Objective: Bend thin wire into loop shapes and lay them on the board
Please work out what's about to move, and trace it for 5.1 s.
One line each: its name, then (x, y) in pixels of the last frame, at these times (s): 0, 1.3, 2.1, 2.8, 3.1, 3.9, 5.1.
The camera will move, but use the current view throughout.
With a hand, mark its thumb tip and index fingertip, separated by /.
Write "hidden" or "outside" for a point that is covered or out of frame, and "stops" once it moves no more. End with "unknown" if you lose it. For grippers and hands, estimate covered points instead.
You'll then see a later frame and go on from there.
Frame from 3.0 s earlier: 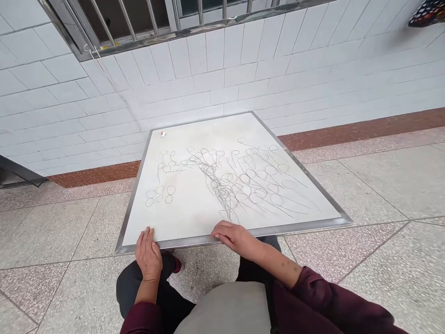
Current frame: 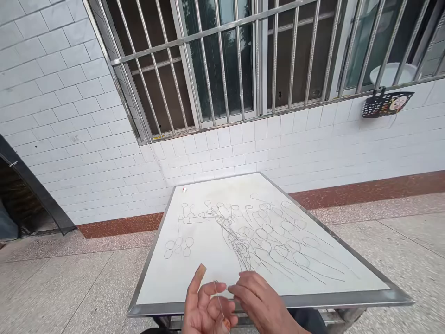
left hand: (226, 316)/(201, 266) (221, 314)/(198, 271) (215, 312)/(193, 279) (218, 321)/(225, 298) (215, 314)/(221, 291) (217, 307)/(216, 272) (222, 309)/(218, 281)
right hand: (241, 293)/(227, 290) (231, 307)/(219, 296) (225, 316)/(218, 322) (225, 313)/(227, 333) (224, 307)/(229, 326) (226, 297)/(226, 310) (225, 302)/(223, 298)

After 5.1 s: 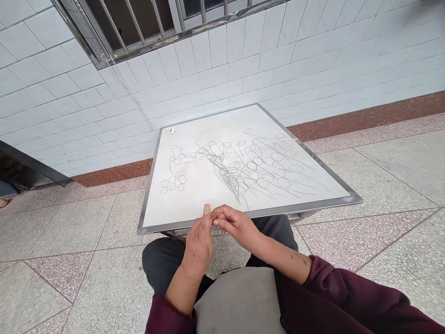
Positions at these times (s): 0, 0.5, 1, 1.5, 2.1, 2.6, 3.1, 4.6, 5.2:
left hand: (211, 226)/(207, 208) (207, 226)/(208, 212) (208, 227)/(210, 212) (211, 227)/(208, 208) (217, 231)/(215, 210) (208, 226)/(208, 207) (208, 230)/(213, 210) (214, 235)/(229, 217) (207, 230)/(203, 208)
right hand: (214, 222)/(212, 219) (214, 219)/(212, 219) (218, 216)/(216, 219) (215, 218)/(216, 221) (217, 215)/(219, 218) (219, 218)/(218, 219) (217, 222)/(215, 221) (215, 218)/(217, 223) (219, 215)/(220, 223)

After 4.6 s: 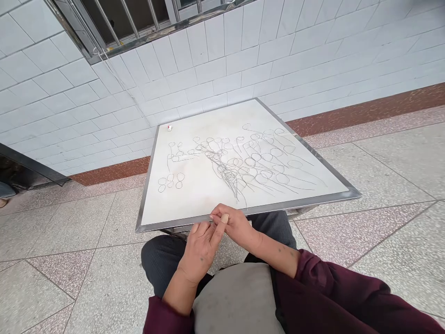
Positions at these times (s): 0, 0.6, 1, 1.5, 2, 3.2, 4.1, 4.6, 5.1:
thin wire piece: (211, 220) (213, 221) (209, 223) (209, 223) (207, 222) (213, 221) (213, 220) (217, 217) (214, 211)
left hand: (212, 233)/(227, 216) (205, 228)/(200, 206) (203, 226)/(194, 205) (203, 227)/(195, 205) (202, 223)/(192, 205) (207, 225)/(207, 204) (208, 224)/(214, 201) (211, 220)/(218, 200) (215, 217)/(198, 200)

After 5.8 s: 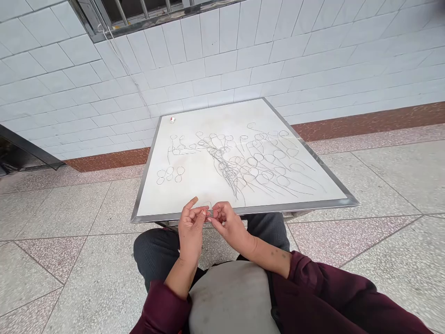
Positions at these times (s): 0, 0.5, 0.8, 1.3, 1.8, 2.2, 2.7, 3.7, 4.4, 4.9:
thin wire piece: (209, 211) (211, 213) (210, 216) (210, 219) (213, 218) (213, 217) (213, 219) (213, 222) (209, 222) (207, 220)
left hand: (205, 209)/(197, 199) (209, 214)/(199, 200) (207, 215)/(199, 202) (209, 217)/(201, 205) (213, 219)/(203, 203) (212, 220)/(200, 202) (211, 219)/(202, 205) (212, 223)/(204, 207) stops
right hand: (211, 219)/(214, 211) (211, 216)/(214, 214) (209, 219)/(212, 215) (210, 212)/(211, 216) (212, 211)/(215, 214) (212, 210)/(216, 214) (212, 210)/(215, 213) (214, 212)/(216, 214) (208, 222)/(203, 222) (209, 214)/(207, 217)

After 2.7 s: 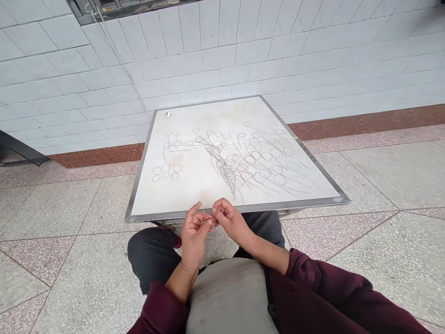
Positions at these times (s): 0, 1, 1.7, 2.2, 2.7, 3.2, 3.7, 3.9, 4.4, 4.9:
thin wire piece: (213, 218) (213, 221) (208, 222) (206, 219) (207, 220) (202, 223) (204, 221) (204, 219) (174, 210) (178, 197)
left hand: (210, 219)/(201, 204) (212, 222)/(203, 206) (212, 227)/(202, 206) (211, 225)/(203, 208) (209, 224)/(202, 208) (201, 221)/(191, 207) (208, 226)/(198, 210) (208, 226)/(199, 210) (178, 205)/(170, 199) (181, 199)/(175, 192)
right hand: (211, 209)/(215, 212) (213, 211)/(216, 214) (207, 221)/(202, 222) (208, 213)/(206, 216) (210, 211)/(206, 211) (205, 227)/(201, 212) (207, 214)/(206, 216) (209, 214)/(209, 218) (208, 215)/(207, 210) (201, 209)/(199, 208)

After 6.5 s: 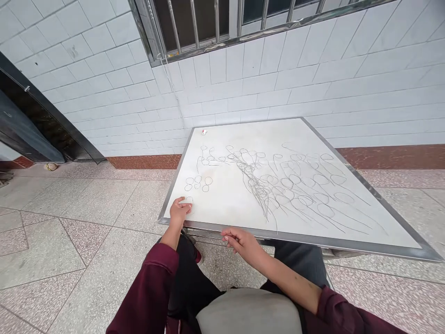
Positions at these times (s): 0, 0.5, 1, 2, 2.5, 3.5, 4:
thin wire piece: (273, 215) (273, 215) (273, 215) (273, 215) (275, 206) (282, 206) (275, 204)
left hand: (188, 199)/(187, 198) (186, 195)/(182, 191) (175, 204)/(171, 198) (208, 262)/(209, 261) (207, 260)/(209, 260) (213, 267)/(211, 261) (223, 216)/(223, 205)
right hand: (226, 238)/(221, 238) (227, 238)/(223, 239) (230, 241)/(227, 243) (248, 239)/(242, 239) (273, 217)/(276, 217) (292, 214)/(289, 209) (273, 225)/(266, 221)

